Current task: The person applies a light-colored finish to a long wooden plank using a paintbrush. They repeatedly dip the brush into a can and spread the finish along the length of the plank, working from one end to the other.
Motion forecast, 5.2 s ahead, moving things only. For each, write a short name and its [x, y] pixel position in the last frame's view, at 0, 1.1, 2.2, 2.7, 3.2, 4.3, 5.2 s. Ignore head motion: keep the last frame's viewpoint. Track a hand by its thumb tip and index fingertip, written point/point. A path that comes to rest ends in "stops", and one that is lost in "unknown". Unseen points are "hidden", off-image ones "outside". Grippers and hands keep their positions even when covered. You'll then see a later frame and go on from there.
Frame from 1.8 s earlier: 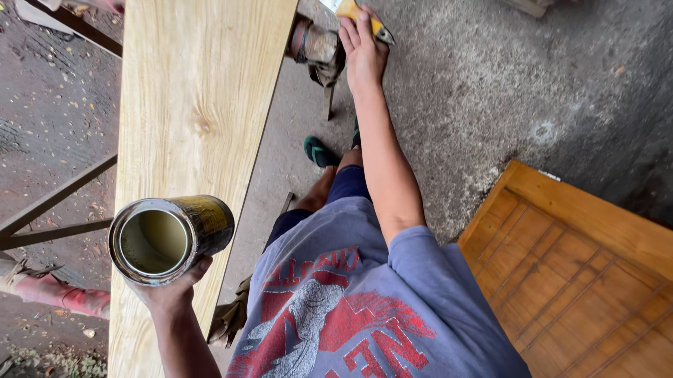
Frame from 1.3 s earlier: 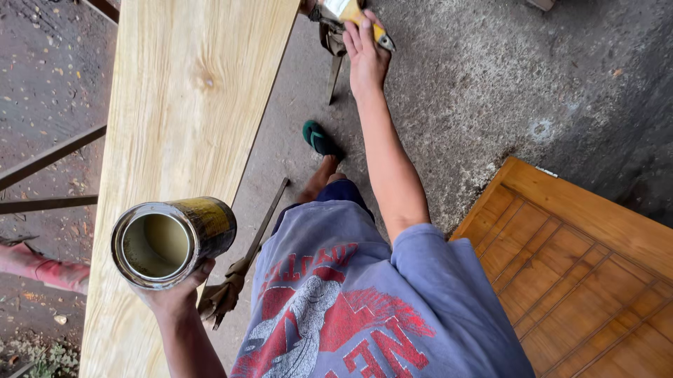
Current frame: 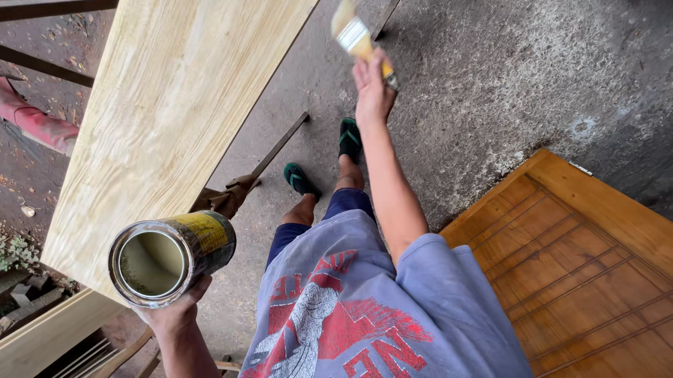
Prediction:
yellow-handled paintbrush: [361, 46] [262, 177] [279, 184] [253, 221] [211, 235] [158, 306] [172, 295]
large open can of wood finish: [170, 257] [102, 319] outside outside outside outside outside
left hand: [204, 280]/[147, 245] [137, 334]/[102, 311] outside outside outside outside outside
right hand: [376, 61]/[374, 51] [276, 191]/[279, 178] [266, 182]/[269, 171] [237, 217]/[241, 205] [222, 246]/[226, 235] [169, 312]/[164, 310] [176, 297]/[170, 298]

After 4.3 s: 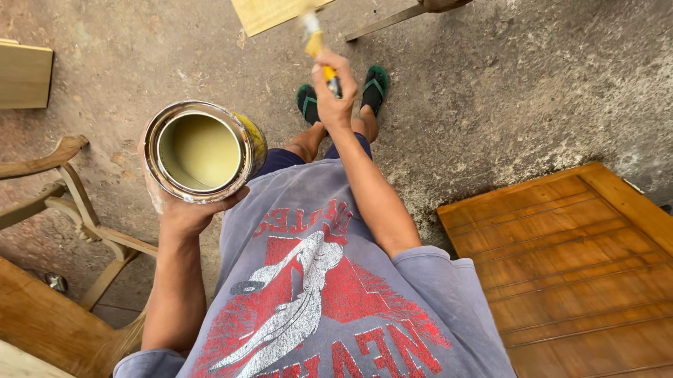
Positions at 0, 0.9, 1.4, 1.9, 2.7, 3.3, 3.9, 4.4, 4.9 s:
yellow-handled paintbrush: [318, 50] [377, 38] [296, 62] [297, 61] outside outside outside [516, 150] [533, 189]
large open can of wood finish: [204, 151] [187, 167] [204, 158] [204, 151] [287, 121] [279, 75] outside outside outside
left hand: [246, 195]/[208, 142] [234, 203]/[177, 154] [248, 195]/[182, 141] [251, 192]/[212, 140] [326, 164]/[287, 101] [326, 120]/[237, 40] [289, 13]/outside outside [662, 35]/outside
right hand: [320, 73]/[324, 63] [372, 47]/[373, 40] [309, 91]/[303, 89] [314, 79]/[317, 72] [445, 19]/[452, 13] outside outside [519, 144]/[522, 144] [545, 180]/[547, 184]

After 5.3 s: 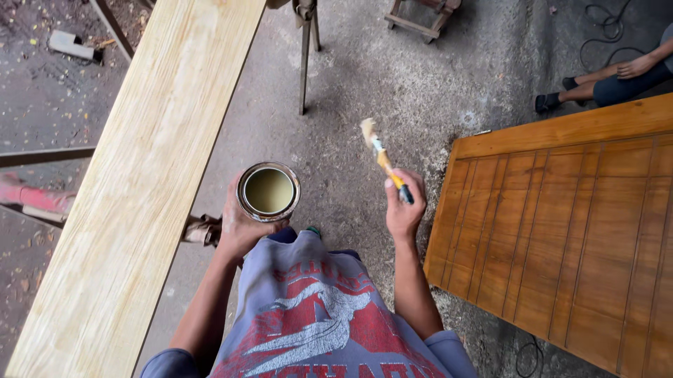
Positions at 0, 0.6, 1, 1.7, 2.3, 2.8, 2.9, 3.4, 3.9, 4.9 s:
yellow-handled paintbrush: [384, 160] [338, 97] [338, 39] outside outside outside outside outside outside outside
large open can of wood finish: [268, 192] [331, 91] [328, 35] outside outside outside outside outside outside outside
left hand: [285, 223]/[249, 174] [341, 115]/[317, 74] [344, 60]/[315, 25] outside outside outside outside outside outside outside
right hand: [388, 186]/[395, 177] [382, 123]/[386, 97] [402, 72]/[413, 39] [500, 16]/outside [521, 3]/outside outside outside outside outside outside

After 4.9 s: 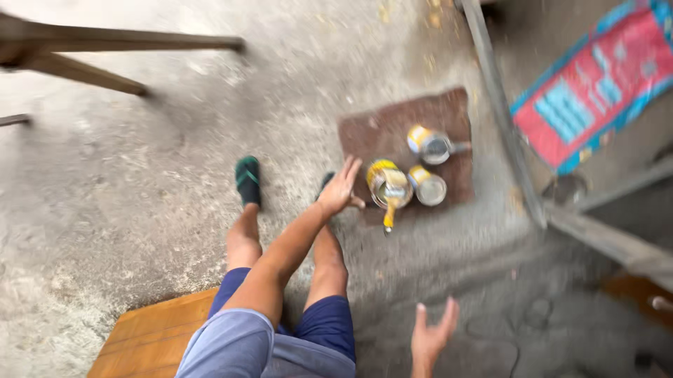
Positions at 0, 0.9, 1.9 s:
left hand: [358, 206]/[357, 161] outside outside
right hand: [420, 305]/[452, 298] [71, 269]/[68, 230] outside

